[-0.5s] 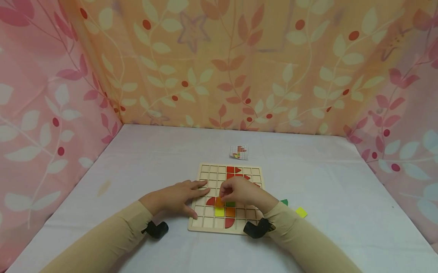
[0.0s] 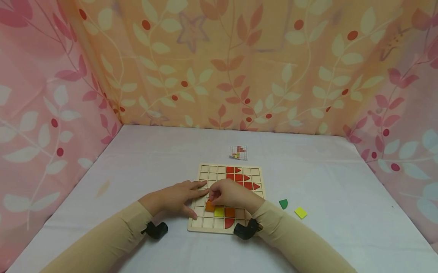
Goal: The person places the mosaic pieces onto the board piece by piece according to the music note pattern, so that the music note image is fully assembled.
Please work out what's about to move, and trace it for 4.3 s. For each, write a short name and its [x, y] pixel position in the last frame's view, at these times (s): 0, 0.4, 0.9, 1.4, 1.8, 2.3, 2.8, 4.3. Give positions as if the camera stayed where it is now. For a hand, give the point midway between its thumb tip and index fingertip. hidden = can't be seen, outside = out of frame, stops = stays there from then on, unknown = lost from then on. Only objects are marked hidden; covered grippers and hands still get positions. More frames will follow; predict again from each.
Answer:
right hand: [209, 205] [209, 208] [209, 210] [213, 207] [236, 199] [270, 198] [282, 206] [282, 209]

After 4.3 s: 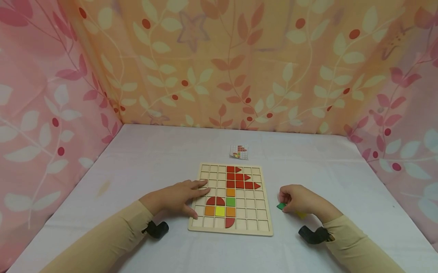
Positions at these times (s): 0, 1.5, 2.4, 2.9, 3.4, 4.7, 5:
green quarter-circle tile: [281, 206] [247, 200] [209, 220] stops
right hand: [283, 208] [245, 199] [209, 218] [206, 218] [211, 221] [298, 211] [301, 214]

